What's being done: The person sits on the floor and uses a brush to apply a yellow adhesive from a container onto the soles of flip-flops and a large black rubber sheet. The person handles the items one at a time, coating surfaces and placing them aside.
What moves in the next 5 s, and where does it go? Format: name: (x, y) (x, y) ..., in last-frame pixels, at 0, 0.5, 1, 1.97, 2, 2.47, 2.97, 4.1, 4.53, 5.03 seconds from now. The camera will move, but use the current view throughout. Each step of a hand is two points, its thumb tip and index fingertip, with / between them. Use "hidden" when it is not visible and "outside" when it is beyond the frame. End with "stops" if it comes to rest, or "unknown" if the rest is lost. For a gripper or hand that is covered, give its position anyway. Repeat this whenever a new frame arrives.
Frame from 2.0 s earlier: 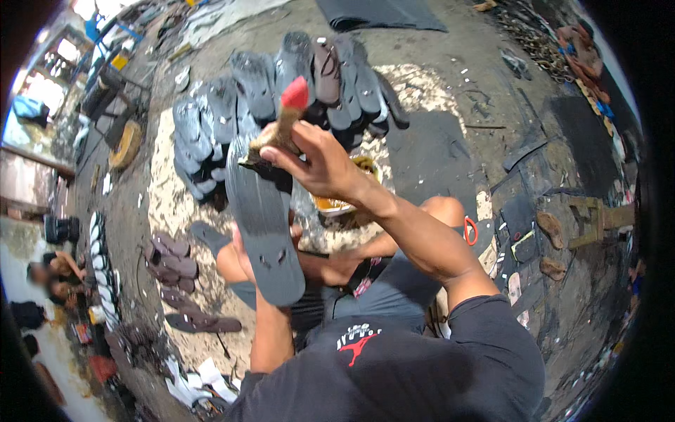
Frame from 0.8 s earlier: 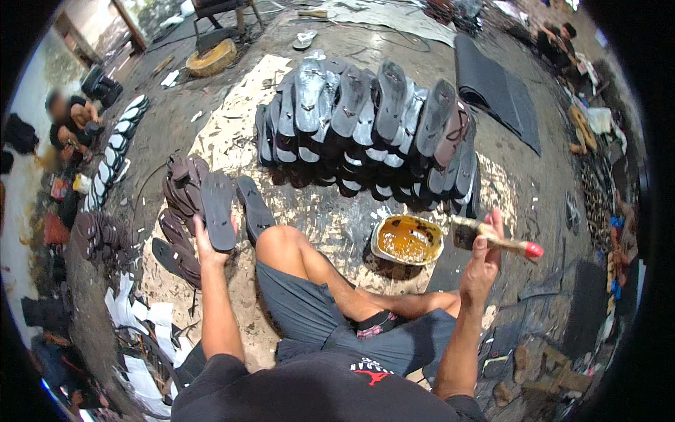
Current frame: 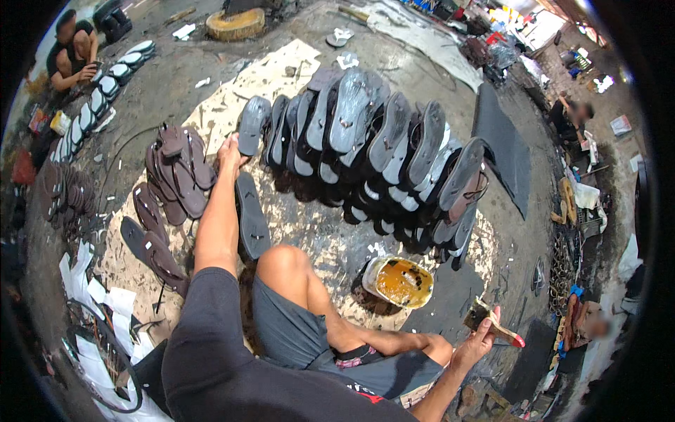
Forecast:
wooden brush with red tip: (494, 325) (463, 289) (439, 278) (444, 282) (460, 266) (493, 257) (398, 324) (482, 288) (487, 292) (496, 308)
brown flip-flop with dark sole: (250, 216) (235, 212) (272, 296) (386, 302) (386, 305) (391, 305) (378, 260) (210, 253) (242, 130) (263, 127)
left hand: (233, 131)/(234, 131) (228, 216)/(209, 193) (219, 317)/(239, 296) (340, 283)/(357, 258) (342, 289)/(356, 259) (331, 290)/(364, 273) (347, 243)/(359, 215) (182, 270)/(210, 265) (227, 166)/(220, 156) (203, 146)/(169, 127)
right hand: (490, 321)/(496, 308) (448, 283)/(449, 276) (429, 284)/(432, 278) (427, 292)/(431, 279) (440, 274)/(441, 262) (472, 259)/(478, 249) (371, 336)/(372, 322) (478, 286)/(471, 280) (482, 286)/(477, 283) (491, 298)/(487, 297)

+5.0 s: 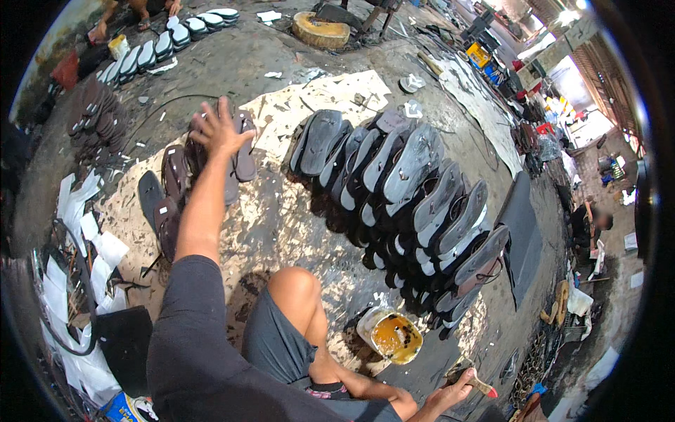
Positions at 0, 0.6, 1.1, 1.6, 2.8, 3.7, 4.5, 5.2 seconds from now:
wooden brush with red tip: (472, 381) (463, 370) (463, 397) (465, 396) (466, 375) hidden (457, 370) (442, 363)
brown flip-flop with dark sole: hidden hidden (216, 135) (271, 99) (271, 99) (271, 99) (261, 98) (239, 153)
bunch of brown flip-flops: (234, 153) (234, 153) (234, 153) (250, 171) (255, 275) stops
pair of brown flip-flops: hidden (185, 193) (185, 193) (185, 193) (185, 193) (186, 264) hidden hidden
left hand: (251, 135)/(223, 102) (211, 204)/(214, 181) (224, 165)/(194, 146) (273, 186)/(247, 153) (188, 228)/(182, 211) (202, 261)/(197, 239) (273, 114)/(268, 95) (220, 136)/(218, 133)
right hand: (471, 371)/(467, 369) (460, 361)/(457, 358) (465, 392)/(465, 383) (468, 393)/(465, 384) (464, 366)/(461, 359) (435, 298)/(429, 290) (456, 368)/(454, 365) (436, 354)/(436, 348)

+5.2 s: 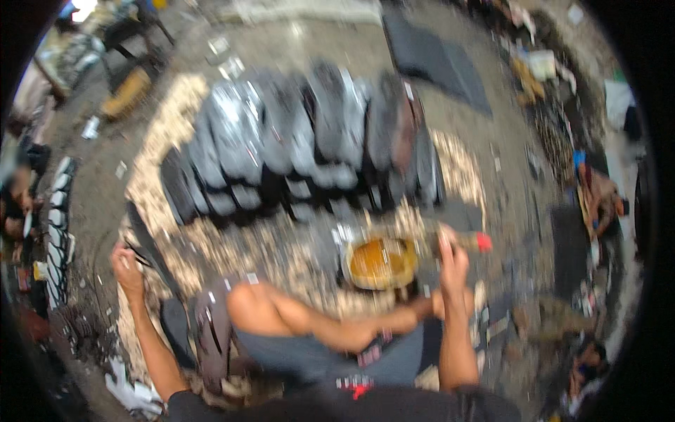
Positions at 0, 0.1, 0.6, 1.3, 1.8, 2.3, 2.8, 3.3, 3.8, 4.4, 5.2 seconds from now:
wooden brush with red tip: (456, 242) (437, 235) (420, 237) (405, 269) (450, 255) (377, 350) (369, 315) (492, 294) (478, 249) (385, 243) (392, 310)
brown flip-flop with dark sole: (151, 248) (143, 284) (215, 322) (325, 285) (327, 295) (280, 260) (315, 260) (289, 94) stops
brown flip-flop with dark sole: (175, 329) (175, 329) (175, 329) (175, 329) (175, 329) (175, 329) (175, 329) (175, 329) (174, 322) (223, 317) (339, 300)
left hand: (125, 257)/(123, 255) (117, 295)/(115, 284) (239, 340)/(213, 320) (313, 299)/(329, 267) (311, 320)/(322, 281) (252, 285)/(290, 238) (293, 270)/(334, 251) (256, 150)/(270, 140) (186, 338)/(165, 333) (238, 346)/(211, 322) (296, 300)/(309, 264)
right hand: (440, 241)/(437, 233) (417, 240)/(414, 233) (406, 249)/(408, 239) (383, 291)/(390, 268) (433, 269)/(428, 248) (352, 370)/(349, 350) (356, 327)/(357, 309) (475, 299)/(476, 283) (470, 254)/(461, 248) (385, 252)/(386, 240) (372, 322)/(374, 301)

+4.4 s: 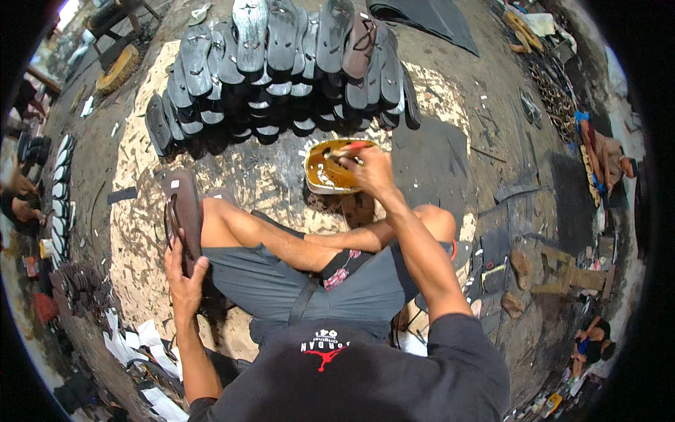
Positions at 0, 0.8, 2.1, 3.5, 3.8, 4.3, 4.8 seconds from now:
wooden brush with red tip: (346, 152) (316, 173) (306, 125) (448, 138) (428, 143) (368, 135) (451, 116)
brown flip-flop with dark sole: (185, 222) (273, 177) (289, 167) (212, 44) stops
brown flip-flop with dark sole: (178, 258) (178, 258) (178, 258) (178, 258) (178, 258) (185, 230) (237, 169)
bunch of black sole pieces: hidden hidden hidden (153, 288) (138, 292) stops
left hand: (198, 256)/(176, 230) (232, 178)/(251, 151) (246, 159)/(272, 134) (158, 284)/(142, 294) (196, 265)/(172, 254) (212, 262)/(185, 238) (200, 181)/(215, 151)
right hand: (347, 160)/(348, 150) (290, 182)/(292, 160) (282, 154)/(285, 134) (438, 134)/(435, 132) (420, 140)/(415, 134) (357, 150)/(359, 141) (428, 105)/(421, 100)

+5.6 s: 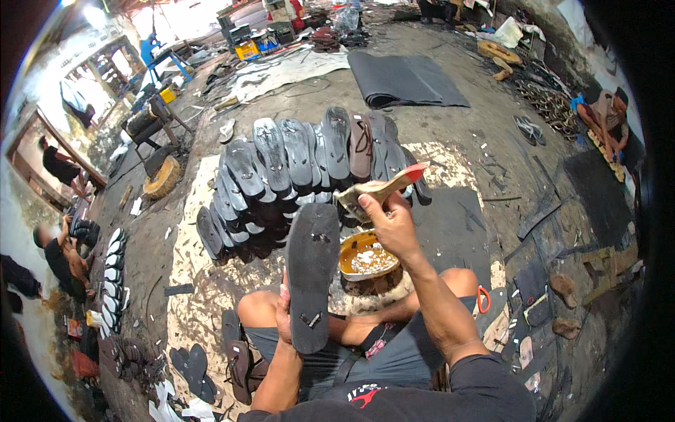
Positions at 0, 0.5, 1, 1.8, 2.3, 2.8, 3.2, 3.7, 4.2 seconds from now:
wooden brush with red tip: (380, 190) (321, 309) (332, 285) (452, 210) (447, 213) (418, 218) (392, 219) (393, 189) (345, 181)
brown flip-flop with dark sole: (312, 276) (275, 236) (307, 240) (312, 146) stops
brown flip-flop with dark sole: (231, 327) (231, 327) (231, 327) (231, 327) (225, 363) (194, 360) (241, 322) (264, 282) (317, 284)
left hand: (275, 287)/(292, 265) (244, 244)/(257, 220) (285, 243)/(318, 235) (232, 343)/(214, 338) (215, 357)/(216, 351) (212, 348)/(194, 352) (251, 339)/(220, 330) (242, 292)/(264, 279) (287, 292)/(306, 273)
right hand: (357, 201)/(355, 192) (312, 324)/(306, 308) (333, 292)/(323, 279) (440, 221)/(441, 216) (434, 219)/(434, 213) (398, 232)/(398, 228) (384, 232)/(383, 224) (366, 202)/(366, 198) (327, 209)/(328, 201)

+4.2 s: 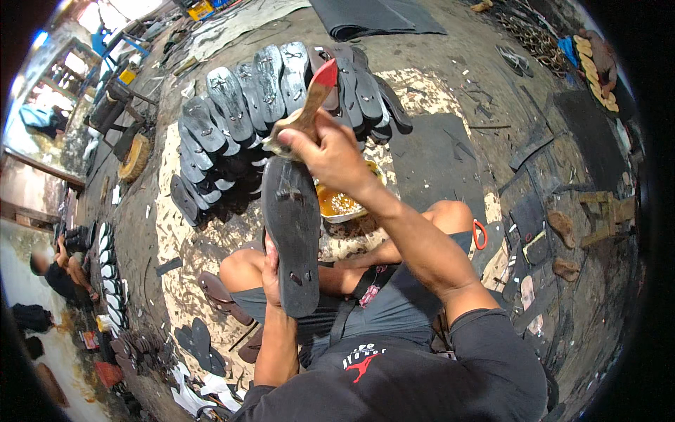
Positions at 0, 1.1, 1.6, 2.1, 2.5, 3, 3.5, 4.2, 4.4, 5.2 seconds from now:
wooden brush with red tip: (303, 112) (270, 228) (410, 151) (433, 144) (452, 149) (356, 172) (407, 169) (331, 125) (335, 163) (275, 248)
brown flip-flop with dark sole: (291, 234) (242, 209) (200, 272) (167, 189) (179, 182) stops
brown flip-flop with dark sole: (223, 296) (223, 296) (223, 296) (223, 296) (223, 296) (196, 281) (214, 258) (310, 232) (291, 230) (251, 196)
left hand: (261, 247)/(279, 223) (227, 219)/(255, 196) (199, 284)/(211, 272) (183, 204)/(179, 204) (185, 260)/(194, 262) (199, 293)/(197, 290) (215, 267)/(205, 252) (266, 243)/(282, 218) (257, 248)/(265, 220) (222, 212)/(239, 188)
right hand: (286, 147)/(287, 137) (257, 224)/(256, 209) (388, 158)/(392, 145) (415, 150)/(418, 144) (440, 146)/(440, 152) (353, 181)/(353, 172) (408, 166)/(410, 158) (316, 151)/(314, 143) (321, 163)/(318, 152) (280, 276)/(276, 258)

